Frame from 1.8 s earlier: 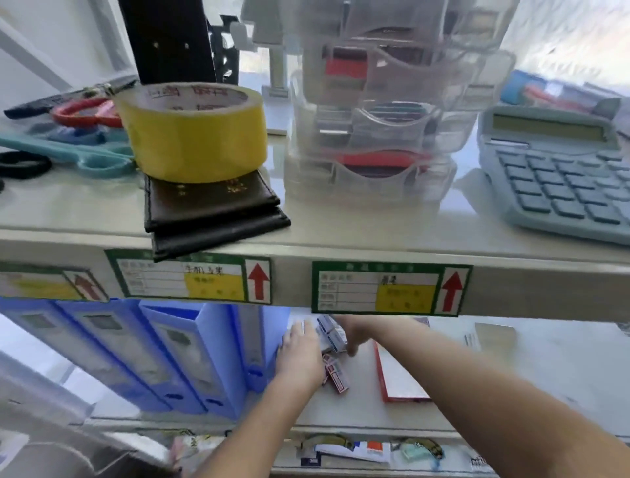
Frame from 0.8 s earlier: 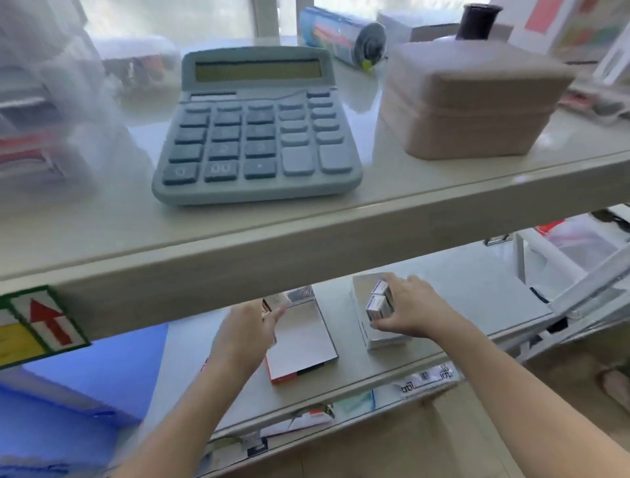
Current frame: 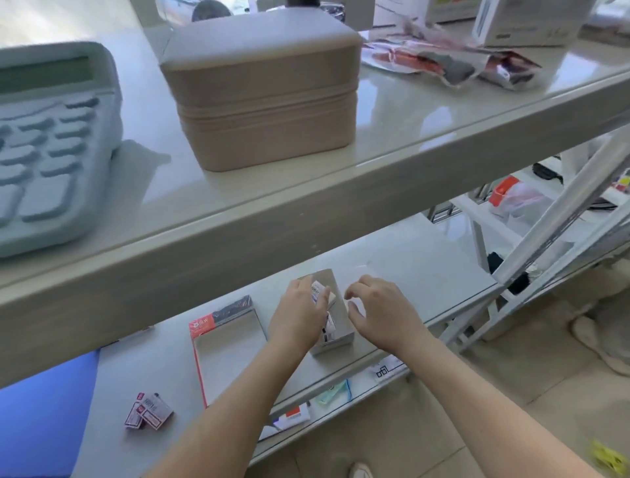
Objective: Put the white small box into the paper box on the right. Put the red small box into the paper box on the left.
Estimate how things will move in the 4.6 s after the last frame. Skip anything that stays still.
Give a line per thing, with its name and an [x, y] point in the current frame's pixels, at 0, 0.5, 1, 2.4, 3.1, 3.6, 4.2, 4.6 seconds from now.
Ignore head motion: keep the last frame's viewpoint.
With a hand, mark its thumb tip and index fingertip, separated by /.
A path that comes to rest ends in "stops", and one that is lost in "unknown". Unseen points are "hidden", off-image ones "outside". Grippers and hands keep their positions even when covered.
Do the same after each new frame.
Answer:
small red box: [136, 413] [134, 414] [132, 415] [218, 373] [217, 374] [220, 373] [228, 369] [227, 364]
small red box: [156, 411] [156, 412] [157, 413] [248, 358] [241, 350] [246, 354] [236, 362] [243, 355]
left hand: [324, 286]/[318, 281] [146, 384]/[144, 358] [140, 435]/[121, 399] [230, 375]/[209, 339] [222, 377]/[212, 347] [229, 376]/[218, 356] [236, 372]/[234, 347] [241, 368]/[236, 343]
right hand: [350, 302]/[347, 300] [230, 346]/[225, 332] [159, 432]/[139, 392] [241, 367]/[249, 333] [239, 363]/[228, 342] [245, 366]/[235, 336] [234, 369]/[234, 351] [268, 397]/[258, 398]

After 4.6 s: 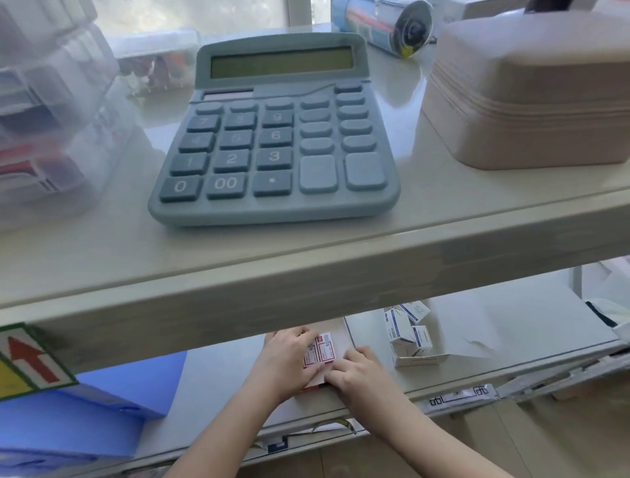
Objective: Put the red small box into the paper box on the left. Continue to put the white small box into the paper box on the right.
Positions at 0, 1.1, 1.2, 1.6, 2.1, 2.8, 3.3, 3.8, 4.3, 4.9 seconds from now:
small white box: [414, 310] [411, 307] [409, 311] [421, 297] [414, 296] [414, 292] [432, 287] [430, 294] [426, 296] [417, 297]
small white box: [400, 328] [395, 326] [394, 327] [398, 336] [398, 335] [398, 334] [394, 336] [389, 337] [384, 334] [382, 345]
left hand: [326, 361]/[320, 334] [408, 340]/[404, 303] [410, 340]/[405, 305] [413, 344]/[419, 317] [415, 343]/[416, 328] [410, 337]/[425, 313] [400, 328]/[434, 332] [425, 353]/[427, 322] [422, 346]/[427, 316] [411, 345]/[418, 337]
right hand: [346, 396]/[339, 394] [426, 310]/[409, 289] [428, 318]/[404, 296] [429, 310]/[427, 288] [424, 308]/[420, 278] [422, 302]/[423, 275] [439, 297]/[444, 271] [438, 305]/[442, 274] [436, 305]/[439, 274] [428, 308]/[430, 277]

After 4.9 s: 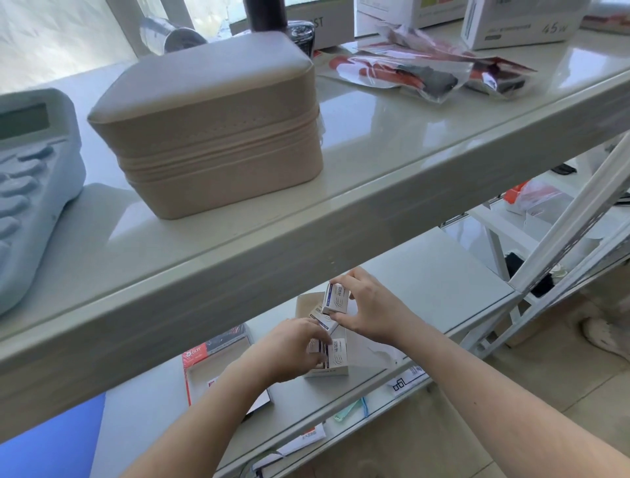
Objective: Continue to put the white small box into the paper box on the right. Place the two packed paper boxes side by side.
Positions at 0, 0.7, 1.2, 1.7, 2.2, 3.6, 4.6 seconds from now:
red-edged paper box: [220, 369] [220, 369] [220, 369] [220, 369] [220, 369] [236, 381] [223, 368]
white paper box: [324, 335] [324, 335] [324, 335] [324, 335] [319, 338] [292, 352] [273, 339]
small white box: [336, 299] [337, 303] [328, 318] [324, 315] stops
small white box: [319, 353] [303, 359] stops
small white box: [324, 319] [314, 314] [309, 322] [311, 318] [305, 320] stops
left hand: [324, 354]/[331, 343] [320, 322]/[320, 304] [310, 331]/[309, 312] [313, 326]/[306, 313] [314, 349]/[312, 335] [241, 421]/[208, 382] [226, 451]/[207, 404]
right hand: [332, 313]/[330, 281] [333, 318]/[332, 291] [334, 321]/[328, 313] [327, 320]/[329, 316] [339, 369]/[331, 332] [315, 347]/[315, 345] [304, 346]/[317, 356]

